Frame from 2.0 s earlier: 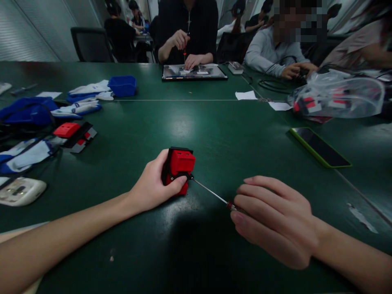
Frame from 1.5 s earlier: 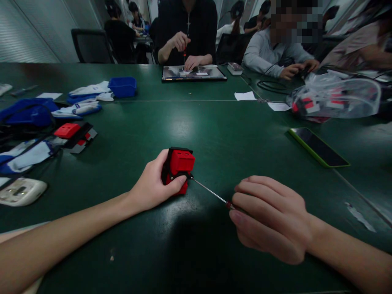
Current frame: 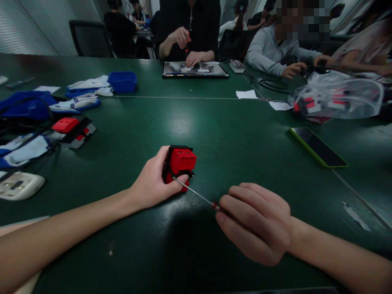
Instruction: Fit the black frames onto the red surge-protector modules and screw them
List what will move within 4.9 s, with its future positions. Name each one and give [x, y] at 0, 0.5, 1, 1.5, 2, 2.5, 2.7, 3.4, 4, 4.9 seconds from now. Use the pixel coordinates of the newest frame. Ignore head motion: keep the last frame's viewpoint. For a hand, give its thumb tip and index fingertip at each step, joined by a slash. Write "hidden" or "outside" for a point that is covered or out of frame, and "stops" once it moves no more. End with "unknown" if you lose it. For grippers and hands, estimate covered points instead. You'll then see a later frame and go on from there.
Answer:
red surge-protector module with fitted black frame: [180, 167] [182, 168] [183, 169] [182, 168] [184, 168] [183, 168] [183, 166] [167, 142] [120, 106] [112, 98]
small screwdriver: [212, 205] [214, 209] [217, 211] [215, 212] [216, 211] [215, 211] [215, 210] [208, 192] [197, 198] [199, 194]
left hand: [189, 176]/[182, 158] [190, 180]/[182, 158] [189, 183]/[183, 156] [189, 181]/[184, 156] [190, 182]/[185, 156] [189, 181]/[184, 156] [188, 181]/[184, 157] [174, 159]/[166, 133] [134, 117]/[122, 101] unknown
right hand: [225, 217]/[218, 221] [226, 221]/[223, 229] [228, 223]/[222, 230] [223, 227]/[219, 235] [226, 227]/[221, 233] [221, 225]/[215, 225] [219, 232]/[215, 225] [218, 206]/[210, 200] [206, 211]/[203, 207] [208, 207]/[203, 204]

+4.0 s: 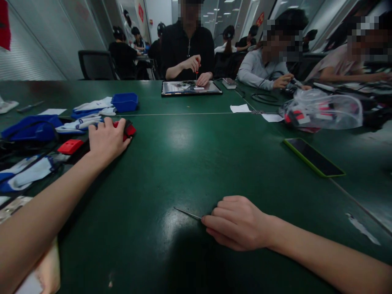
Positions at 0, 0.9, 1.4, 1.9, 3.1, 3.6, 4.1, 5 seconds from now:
red surge-protector module with fitted black frame: [126, 130] [117, 125] stops
small screwdriver: [200, 218] [202, 213] [203, 209] [213, 168] [225, 164] stops
black rectangular plastic frame: [81, 153] [81, 153] [111, 154] [139, 156] [191, 185] [206, 192] [211, 192] [212, 193]
red and gray surge-protector module: [72, 149] [72, 149] [72, 149] hidden hidden [179, 182] [192, 188] [192, 188]
small bag of black clips and screws: hidden hidden hidden [91, 159] [91, 159] [91, 159] [125, 167] [179, 181]
right hand: [211, 230]/[207, 226] [212, 226]/[207, 222] [212, 221]/[207, 216] [217, 184]/[211, 175] [206, 193]/[200, 175] [212, 194]/[213, 191] [211, 198]/[215, 195] [215, 192]/[216, 193]

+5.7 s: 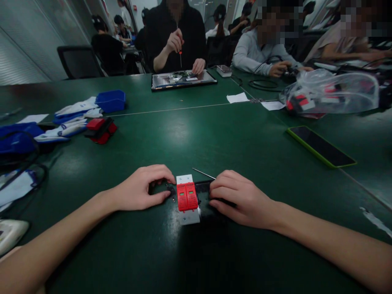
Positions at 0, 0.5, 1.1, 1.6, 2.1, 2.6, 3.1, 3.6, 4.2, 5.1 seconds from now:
small screwdriver: [212, 177] [212, 177] [212, 177] [212, 177] [212, 177] [212, 177] [217, 164] [212, 170] stops
black rectangular plastic frame: [208, 202] [209, 203] [208, 204] [209, 203] [211, 202] [212, 202] [211, 192] [211, 197] stops
small bag of black clips and screws: [171, 193] [171, 200] [171, 202] [173, 212] [175, 209] [179, 203] stops
left hand: [169, 192]/[174, 188] [173, 203]/[177, 191] [169, 200]/[170, 199] [171, 210]/[178, 208] [174, 212]/[174, 206] [177, 206]/[173, 197] [175, 205]/[175, 195] [178, 205]/[177, 197] [179, 207]/[178, 197] [182, 216]/[179, 195]
right hand: [213, 203]/[211, 202] [212, 203]/[212, 202] [212, 202]/[210, 202] [212, 202]/[210, 202] [212, 201]/[210, 201] [212, 200]/[210, 200] [213, 188]/[211, 188] [212, 194]/[210, 195] stops

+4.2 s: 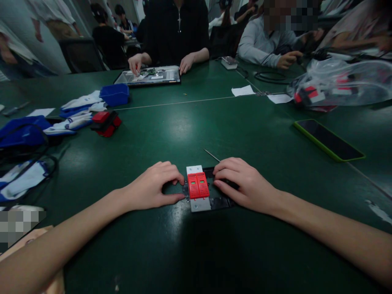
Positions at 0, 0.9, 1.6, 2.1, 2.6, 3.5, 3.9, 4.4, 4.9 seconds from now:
black rectangular plastic frame: [216, 189] [217, 189] [217, 189] [216, 188] [218, 190] [219, 189] [215, 186] [226, 193] [228, 194]
left hand: [183, 197]/[183, 187] [186, 205]/[184, 185] [186, 202]/[184, 184] [187, 199]/[183, 186] [186, 200]/[184, 181] [191, 212]/[189, 164] [196, 216]/[195, 166] stops
right hand: [218, 183]/[214, 184] [218, 182]/[214, 183] [218, 182]/[214, 184] [216, 182]/[213, 185] [217, 184]/[215, 186] [217, 185]/[214, 183] [226, 182]/[211, 177] [221, 187]/[210, 176] [221, 185]/[216, 172]

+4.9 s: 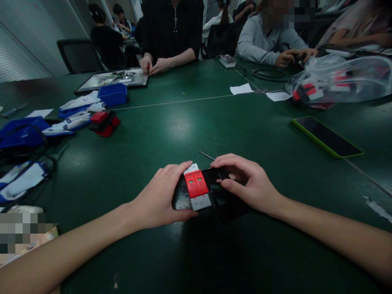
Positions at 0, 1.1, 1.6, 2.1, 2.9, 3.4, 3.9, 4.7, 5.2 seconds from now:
black rectangular plastic frame: [225, 192] [231, 198] [231, 189] [219, 175] [217, 165] [218, 172] [201, 193] stops
red and gray surge-protector module: [197, 186] [196, 186] [195, 186] [196, 191] [199, 191] stops
left hand: [192, 213]/[193, 164] [193, 215]/[196, 169] [190, 210]/[189, 169] [191, 201]/[195, 172] [191, 200]/[191, 181] [192, 200]/[194, 183] [190, 212]/[193, 166] [183, 197]/[190, 174] [182, 194]/[187, 176]
right hand: [218, 183]/[213, 170] [226, 168]/[207, 173] [235, 167]/[205, 170] [226, 158]/[211, 164] [230, 156]/[216, 150] [231, 187]/[230, 164] [214, 213]/[205, 194] [209, 219]/[203, 185] [211, 220]/[203, 186]

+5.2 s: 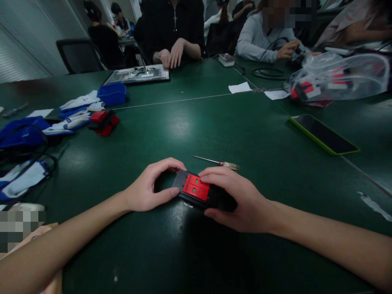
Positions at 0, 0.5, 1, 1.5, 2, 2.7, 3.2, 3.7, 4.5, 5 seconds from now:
black rectangular plastic frame: [197, 190] [197, 191] [197, 191] [197, 191] [199, 191] [197, 185] [198, 182] [196, 178] [170, 154] [174, 156]
red and gray surge-protector module: [197, 188] [197, 188] [197, 188] [197, 188] [195, 192] [194, 179] [198, 174] [198, 170] [175, 168] [179, 168]
left hand: [180, 191]/[185, 173] [182, 190]/[189, 174] [182, 191]/[188, 176] [182, 193]/[189, 176] [181, 199]/[189, 163] [179, 188]/[183, 159] [181, 179]/[184, 147] [179, 168]/[187, 156] [184, 177]/[177, 152] [185, 183]/[183, 152]
right hand: [208, 215]/[200, 183] [206, 214]/[198, 181] [202, 218]/[197, 180] [209, 205]/[198, 183] [219, 197]/[207, 187] [212, 196]/[202, 167] [216, 191]/[210, 172] [218, 183]/[207, 180] [199, 211]/[194, 194] [200, 217]/[194, 207]

